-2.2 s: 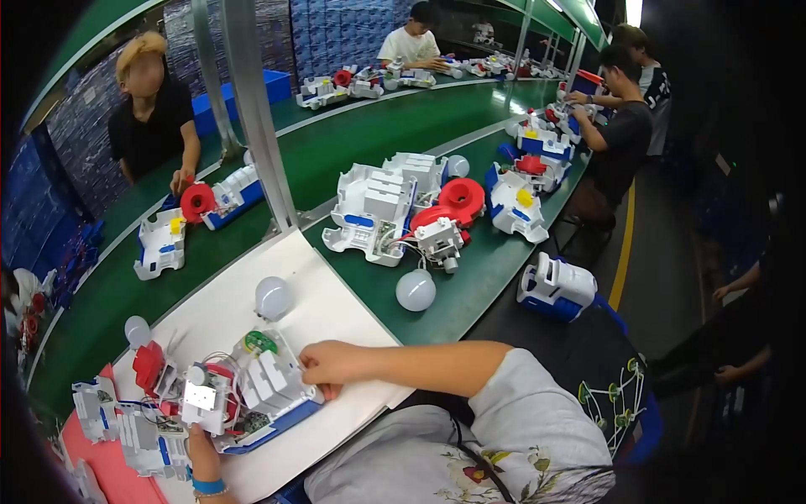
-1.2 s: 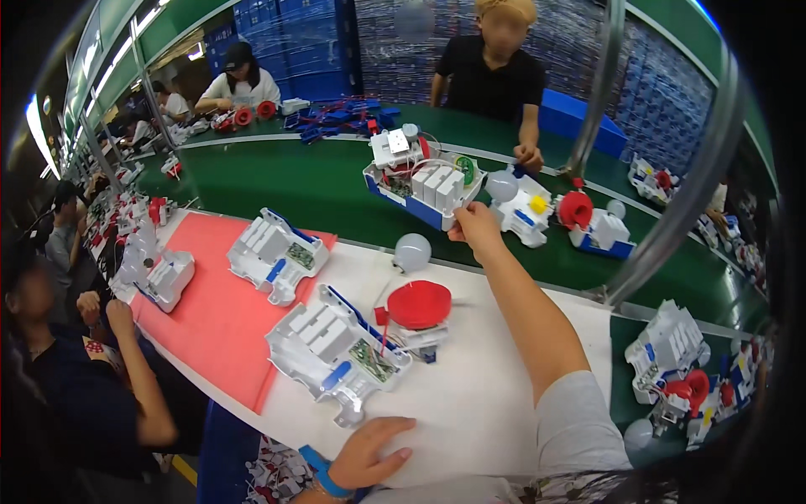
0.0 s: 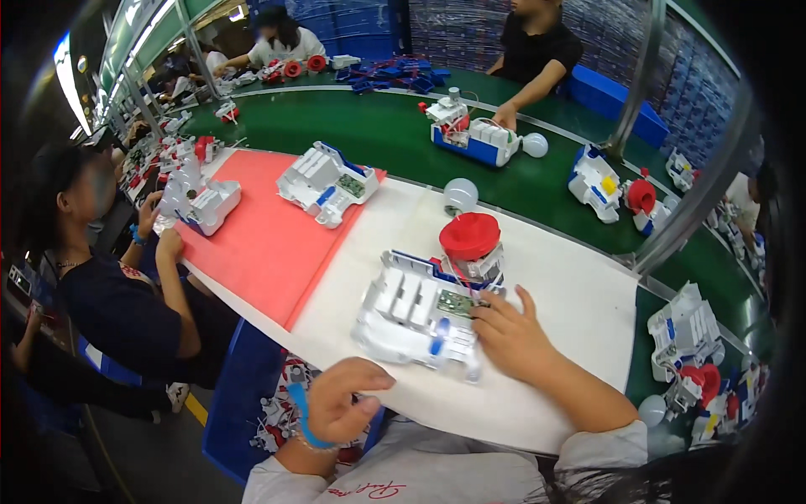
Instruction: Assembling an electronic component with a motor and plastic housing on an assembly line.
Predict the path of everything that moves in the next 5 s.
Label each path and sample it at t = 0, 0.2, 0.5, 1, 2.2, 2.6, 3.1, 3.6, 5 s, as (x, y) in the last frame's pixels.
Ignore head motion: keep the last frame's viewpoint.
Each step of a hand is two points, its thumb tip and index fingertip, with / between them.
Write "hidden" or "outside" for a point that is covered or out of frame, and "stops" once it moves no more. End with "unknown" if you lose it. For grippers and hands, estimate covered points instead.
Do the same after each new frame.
white and blue housing with circuit board and bulb: (422, 315) (495, 363) (530, 391) (565, 400) (623, 334) (606, 336) (585, 304) stops
red blower with white motor unit: (471, 247) (507, 274) (545, 296) (552, 314) (537, 349) (524, 371) (527, 304) (557, 298) (555, 288)
left hand: (375, 401)/(384, 383) (396, 372)/(406, 352) (480, 321)/(485, 290) (528, 346)/(538, 278) (495, 336)/(544, 326) (480, 377)/(528, 350) (492, 341)/(492, 263) (535, 282)/(521, 263) (527, 331)/(530, 268)
right hand: (484, 335)/(477, 326) (552, 356)/(543, 352) (601, 388)/(590, 383) (595, 410)/(597, 399) (619, 393)/(616, 383) (612, 391)/(611, 382) (537, 420)/(533, 408) (570, 387)/(578, 367) (567, 317)/(583, 291)

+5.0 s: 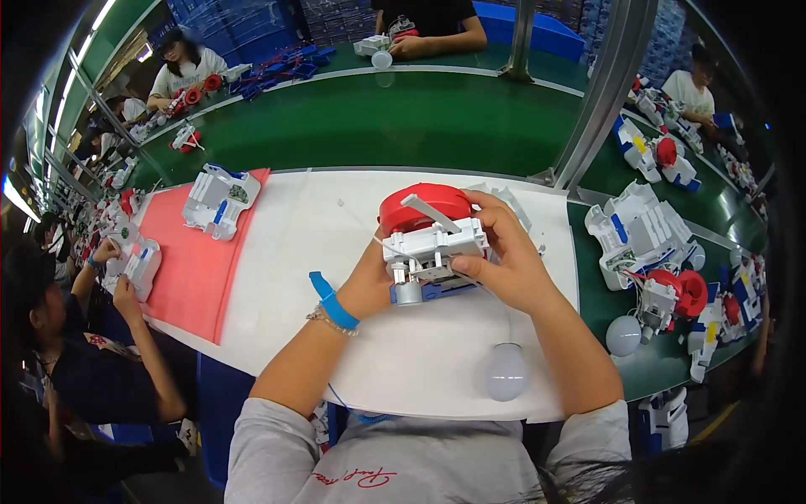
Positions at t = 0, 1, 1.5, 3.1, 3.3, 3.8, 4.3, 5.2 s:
red blower with white motor unit: (428, 233) (424, 228) (426, 231) (424, 238) (422, 233) (422, 226) (411, 217) (430, 248)
left hand: (427, 285)/(417, 218) (424, 276)/(374, 196) (402, 262)/(383, 207) (418, 276)/(375, 220) (429, 291)/(369, 220) (409, 272)/(340, 221) (399, 244)/(391, 227) (403, 266)/(378, 216)
right hand: (455, 262)/(469, 228) (453, 249)/(461, 218) (476, 254)/(465, 208) (445, 286)/(446, 206) (437, 278)/(454, 199) (431, 271)/(450, 200) (439, 257)/(407, 226) (432, 290)/(443, 277)

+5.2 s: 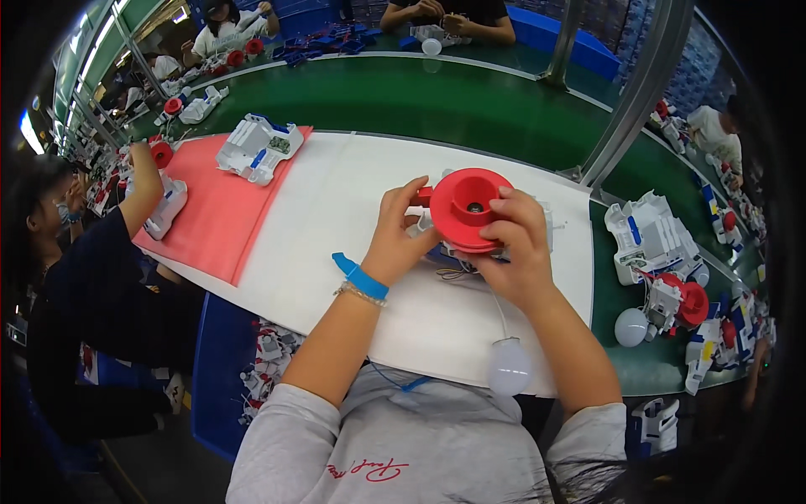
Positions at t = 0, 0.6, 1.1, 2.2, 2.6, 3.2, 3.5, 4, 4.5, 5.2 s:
red blower with white motor unit: (471, 212) (458, 201) (445, 210) (462, 208) (463, 214) (463, 215) (478, 200) (448, 213) (468, 204) (441, 220)
left hand: (440, 228)/(423, 178) (423, 234)/(418, 182) (419, 244)/(407, 176) (460, 239)/(450, 229) (461, 230)/(433, 204) (453, 228)/(440, 198) (452, 234)/(445, 204) (452, 230)/(443, 196) (429, 249)/(425, 226) (396, 216)/(418, 177)
right hand: (468, 250)/(486, 232) (473, 230)/(492, 181) (476, 226)/(477, 183) (454, 241)/(459, 212) (461, 249)/(452, 220) (456, 251)/(488, 175) (465, 229)/(506, 153) (454, 257)/(456, 171) (483, 260)/(484, 161) (472, 253)/(466, 164)

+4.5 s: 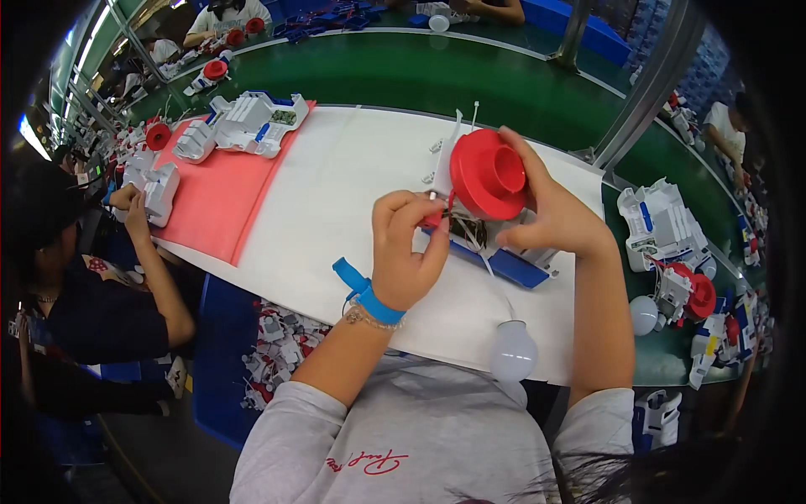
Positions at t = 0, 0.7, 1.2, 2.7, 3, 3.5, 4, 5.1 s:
red blower with white motor unit: (482, 179) (454, 194) (462, 176) (410, 211) (402, 210) (401, 195) (393, 217) (375, 206)
left hand: (440, 225)/(437, 201) (408, 189)/(430, 150) (461, 241)/(381, 172) (401, 254)/(363, 164) (387, 259)/(357, 180) (373, 229)/(354, 192) (399, 255)/(354, 175) (378, 245)/(331, 193)
right hand: (497, 239)/(499, 135) (485, 230)/(482, 138) (477, 150)/(473, 136) (453, 233)/(446, 208) (448, 228)/(444, 214) (453, 212)/(450, 188) (450, 205)/(422, 184) (426, 242)/(428, 234)

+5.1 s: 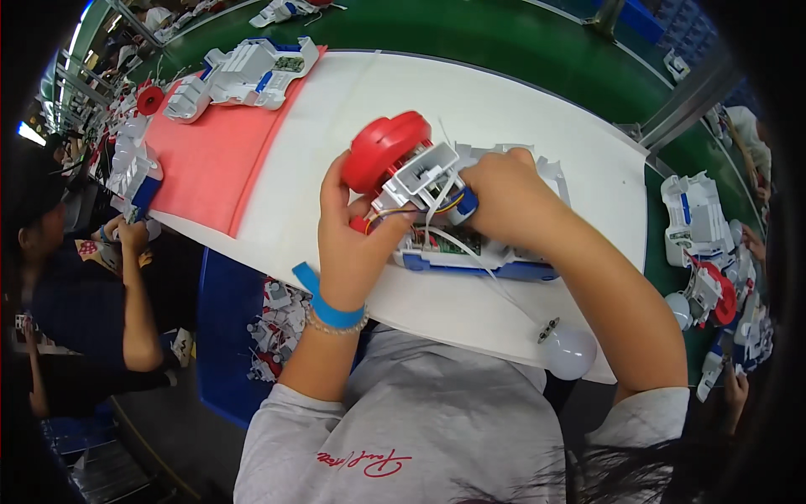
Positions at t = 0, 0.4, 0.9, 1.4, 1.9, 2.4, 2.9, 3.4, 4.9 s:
red blower with white motor unit: (403, 166) (388, 186) (393, 195) (377, 178) (372, 177) (379, 181) (367, 185) (364, 199) (373, 225)
left hand: (407, 216)/(348, 150) (388, 240)/(334, 168) (391, 251)/(336, 177) (390, 230)/(345, 182) (388, 233)/(341, 184) (390, 232)/(343, 183) (376, 239)/(315, 186) (400, 303)/(302, 192) (404, 321)/(306, 204)
right hand: (462, 213)/(464, 203) (450, 236)/(452, 224) (465, 252)/(459, 235) (426, 221)/(452, 215) (446, 227)/(456, 205) (452, 228)/(459, 213) (428, 229)/(429, 208) (442, 239)/(425, 207) (455, 275)/(426, 224)

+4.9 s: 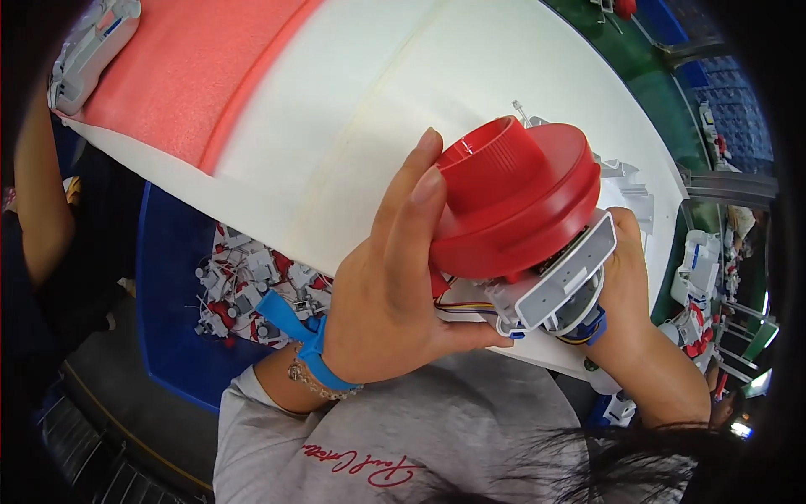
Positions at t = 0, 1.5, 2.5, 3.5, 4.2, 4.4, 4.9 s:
red blower with white motor unit: (523, 220) (497, 212) (477, 201) (479, 216) (473, 181) stops
white and blue housing with red blower and bulb: hidden (675, 19) (660, 37) (599, 27) (533, 27) stops
left hand: (496, 341)/(432, 154) (490, 329)/(427, 169) (482, 317)/(421, 149) (472, 286)/(444, 193) (475, 261)/(409, 139) (476, 254)/(411, 137) (455, 255)/(419, 157)
right hand: (547, 283)/(549, 222) (544, 270)/(544, 243) (648, 87)/(673, 68) (599, 139)/(609, 112) (628, 257)/(627, 243) (598, 226)/(595, 196) (599, 202)/(595, 188)

